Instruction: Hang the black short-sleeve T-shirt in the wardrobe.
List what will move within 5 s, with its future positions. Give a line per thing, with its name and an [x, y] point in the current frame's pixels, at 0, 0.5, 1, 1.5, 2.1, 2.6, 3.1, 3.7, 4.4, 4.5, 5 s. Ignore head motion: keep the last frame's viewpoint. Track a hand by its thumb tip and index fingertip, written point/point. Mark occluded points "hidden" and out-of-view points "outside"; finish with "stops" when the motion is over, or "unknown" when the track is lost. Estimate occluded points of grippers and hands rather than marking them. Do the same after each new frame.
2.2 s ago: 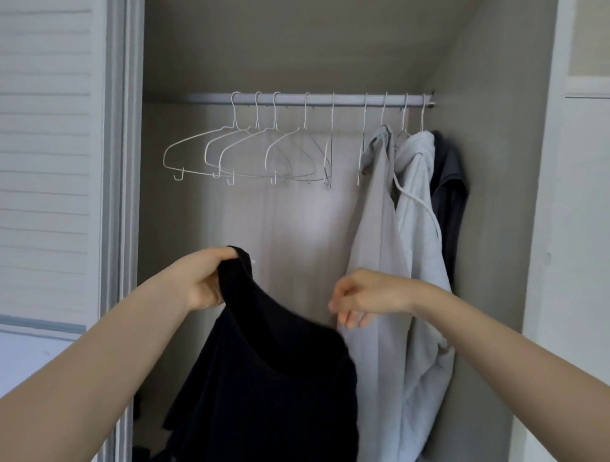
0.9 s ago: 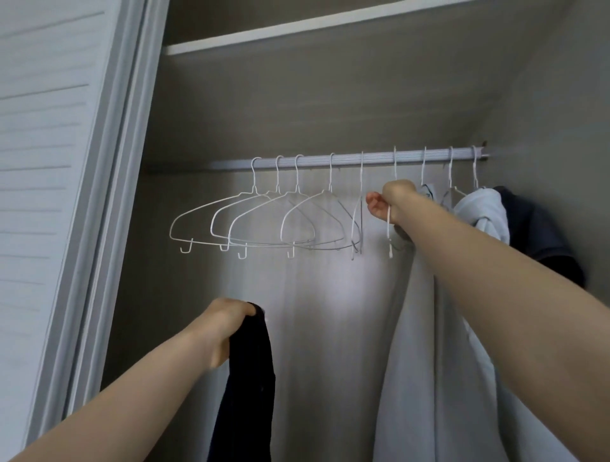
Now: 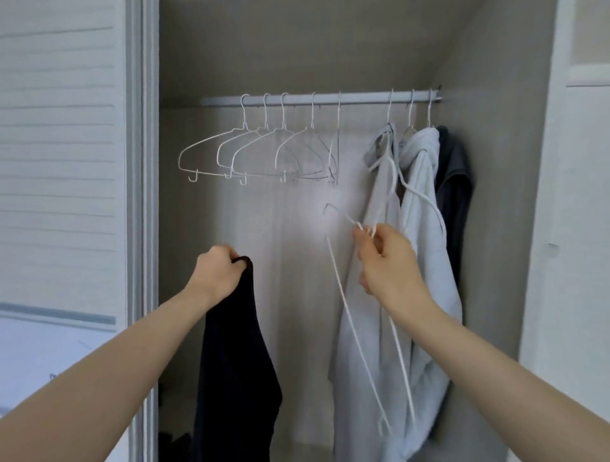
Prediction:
black short-sleeve T-shirt: [234, 371] [214, 440] [246, 453] [290, 430] [231, 414] [219, 418] [244, 438] [281, 414] [371, 347] [386, 335] [361, 292]
white wire hanger: [367, 276] [366, 345] [321, 356] [348, 324] [291, 252] [247, 247] [268, 273] [299, 238] [337, 193] [347, 177] [362, 140]
left hand: [239, 257]/[239, 262] [242, 291]/[228, 303] [274, 289]/[254, 308] [296, 283]/[285, 290] [250, 245]/[246, 264] [202, 235]/[200, 250] [212, 270]/[219, 269] [198, 258]/[202, 263] [297, 297]/[305, 270] [334, 299]/[342, 272] [379, 240]/[374, 220]
right hand: [359, 229]/[360, 249] [354, 301]/[342, 317] [303, 323]/[299, 339] [332, 274]/[300, 301] [294, 388]/[279, 366] [303, 393]/[307, 394] [329, 306]/[330, 319] [352, 260]/[349, 260] [391, 223]/[371, 226] [391, 204]/[370, 207] [365, 161]/[360, 164]

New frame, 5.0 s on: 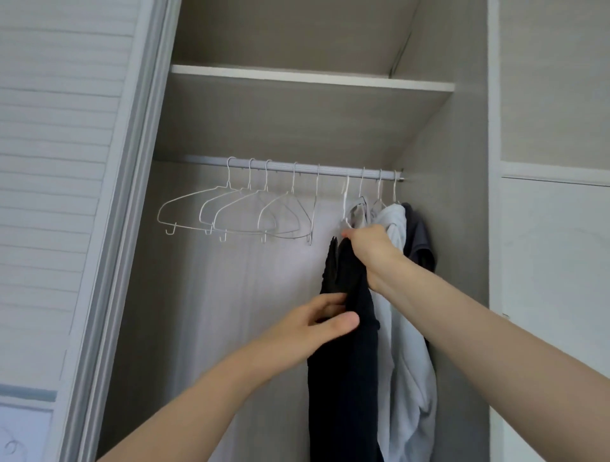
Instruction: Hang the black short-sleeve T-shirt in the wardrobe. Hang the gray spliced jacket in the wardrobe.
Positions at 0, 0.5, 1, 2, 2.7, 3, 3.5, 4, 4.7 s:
black short-sleeve T-shirt: [343, 367] [321, 294] [324, 294] [327, 348] stops
white wire hanger: [345, 221] [345, 184] [335, 201] hidden hidden hidden hidden hidden hidden
left hand: [362, 316]/[354, 293] [311, 287]/[315, 291] [312, 297]/[315, 298] outside unknown
right hand: [345, 235]/[340, 237] [344, 198]/[338, 198] [342, 212]/[340, 215] [225, 426]/[220, 411] unknown

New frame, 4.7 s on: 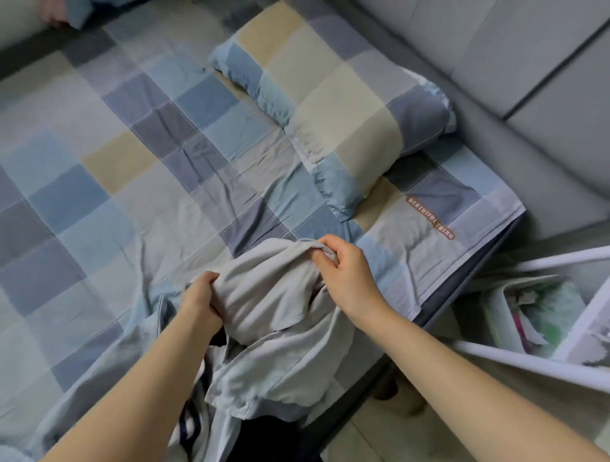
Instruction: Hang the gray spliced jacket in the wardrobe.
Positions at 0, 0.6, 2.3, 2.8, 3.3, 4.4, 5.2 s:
gray spliced jacket: [276, 333] [265, 249] hidden hidden hidden hidden hidden
right hand: [311, 248]/[318, 265] outside/[547, 9] unknown

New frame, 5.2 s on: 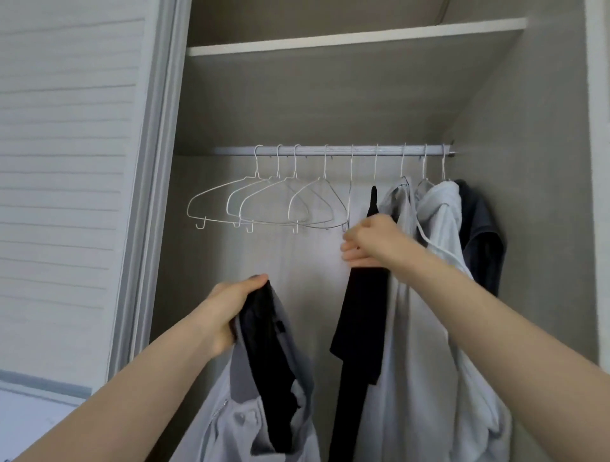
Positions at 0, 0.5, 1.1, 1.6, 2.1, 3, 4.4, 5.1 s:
gray spliced jacket: [253, 400] [223, 351] [219, 360] outside outside outside outside outside
white wire hanger: [350, 193] [347, 192] [353, 188] [362, 286] [424, 454] outside [252, 320] [324, 336]
left hand: [272, 278]/[272, 292] [239, 267]/[242, 278] [235, 280]/[233, 285] [237, 317]/[234, 320] [229, 367]/[224, 388] [458, 407]/[387, 395] [225, 327]/[177, 375] [300, 336]/[251, 381]
right hand: [350, 237]/[347, 243] [340, 182]/[340, 178] [351, 180]/[351, 174] [352, 267]/[363, 250] [366, 436]/[344, 447] [502, 380]/[523, 426] [462, 447]/[453, 434] [404, 376]/[420, 351]

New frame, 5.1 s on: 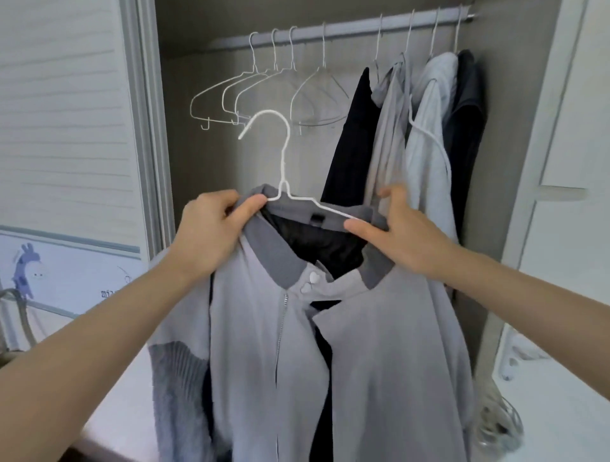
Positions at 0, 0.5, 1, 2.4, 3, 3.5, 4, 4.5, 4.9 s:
gray spliced jacket: [315, 343] [296, 352] [309, 345] [315, 280] [281, 240] [300, 204] [325, 169] [321, 181] [316, 215]
white wire hanger: [288, 198] [304, 223] [286, 210] [281, 150] [262, 57] [304, 30] [339, 33] [338, 55] [334, 54]
left hand: [260, 191]/[226, 222] [281, 216]/[250, 237] [250, 195]/[220, 227] [238, 199]/[241, 205] [277, 156]/[301, 159] [301, 208]/[285, 156] [310, 156]/[310, 169] [312, 175]/[307, 181] [297, 202]/[295, 208]
right hand: [343, 221]/[370, 211] [366, 193]/[374, 224] [352, 206]/[371, 236] [376, 129]/[373, 170] [311, 95]/[296, 97] [324, 53]/[325, 70] [349, 45]/[350, 55] [333, 69]/[336, 74] [321, 102]/[335, 91]

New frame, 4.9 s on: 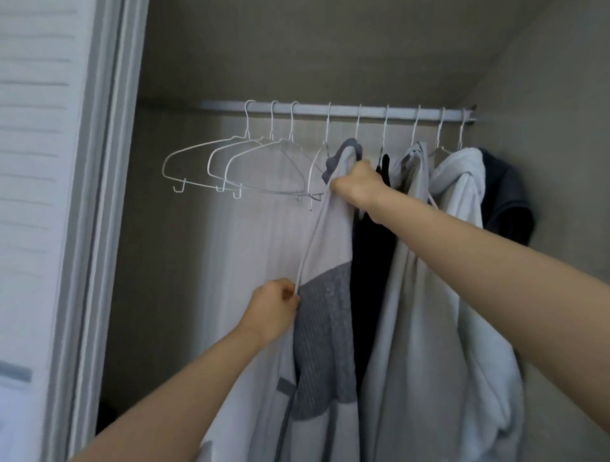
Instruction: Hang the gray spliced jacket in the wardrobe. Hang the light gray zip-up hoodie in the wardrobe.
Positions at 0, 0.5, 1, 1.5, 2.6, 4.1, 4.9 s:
gray spliced jacket: [322, 319] [335, 386] [335, 386] hidden hidden hidden hidden
left hand: [293, 296]/[292, 307] outside unknown
right hand: [334, 180]/[348, 169] [299, 379]/[303, 353] unknown

